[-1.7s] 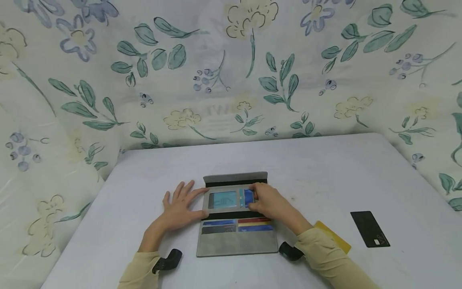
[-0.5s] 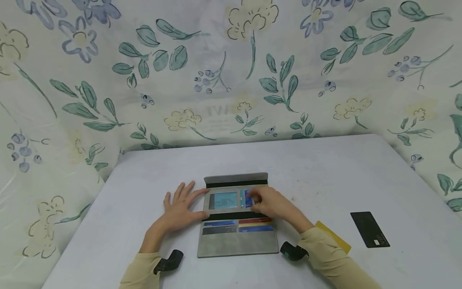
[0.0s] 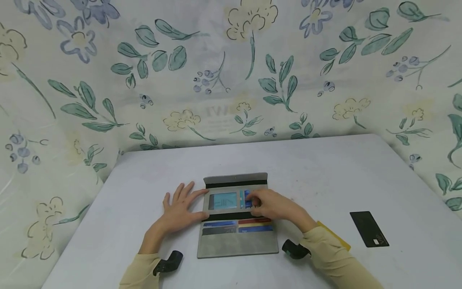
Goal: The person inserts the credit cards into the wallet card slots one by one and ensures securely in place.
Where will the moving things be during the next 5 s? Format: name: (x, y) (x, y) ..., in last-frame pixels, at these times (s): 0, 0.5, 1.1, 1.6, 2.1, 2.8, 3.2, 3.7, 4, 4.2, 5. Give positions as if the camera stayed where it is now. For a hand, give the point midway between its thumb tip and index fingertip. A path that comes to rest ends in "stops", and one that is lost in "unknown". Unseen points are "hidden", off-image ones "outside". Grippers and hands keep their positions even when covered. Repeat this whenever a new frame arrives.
yellow credit card: (334, 235) (334, 235) (334, 235) (334, 235) (325, 243) (326, 243) (327, 243) (320, 231) (305, 214) (294, 206) (266, 189)
right hand: (238, 204) (247, 205) (262, 211) (289, 224) (304, 231) (304, 232) (301, 231) (292, 218) (283, 200) (277, 192) (261, 179)

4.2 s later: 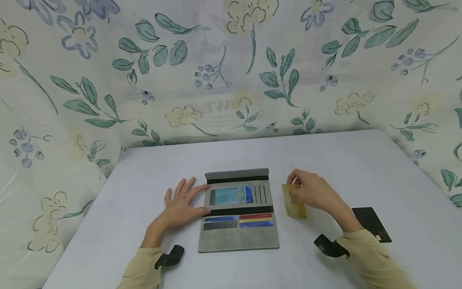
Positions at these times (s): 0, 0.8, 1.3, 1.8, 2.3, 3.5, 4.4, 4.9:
yellow credit card: (294, 201) (266, 185) (266, 186) (265, 186) (266, 188) (265, 190) stops
right hand: (278, 187) (262, 175) (262, 176) (263, 178) (265, 183) (265, 185) (259, 189) (256, 192)

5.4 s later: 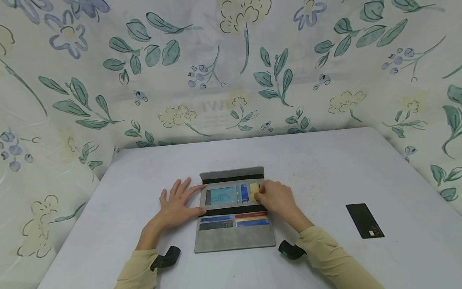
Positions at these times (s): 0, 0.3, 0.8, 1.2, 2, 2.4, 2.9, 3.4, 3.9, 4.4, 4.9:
black credit card: (365, 221) (365, 221) (365, 221) (365, 221) (365, 221) (365, 221) (365, 221) (365, 221) (365, 221) (370, 225) (383, 238)
right hand: (247, 194) (246, 194) (244, 195) (243, 197) (243, 198) (249, 198) (272, 205) (299, 213) (329, 217) (343, 215) (352, 219)

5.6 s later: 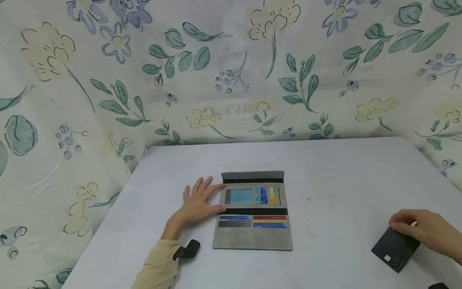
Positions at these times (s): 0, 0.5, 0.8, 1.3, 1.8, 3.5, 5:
black credit card: (396, 247) (372, 226) (359, 219) (337, 207) (319, 200) (287, 188) (285, 190)
right hand: (374, 223) (361, 204) (350, 200) (330, 192) (312, 187) (284, 176) (274, 192)

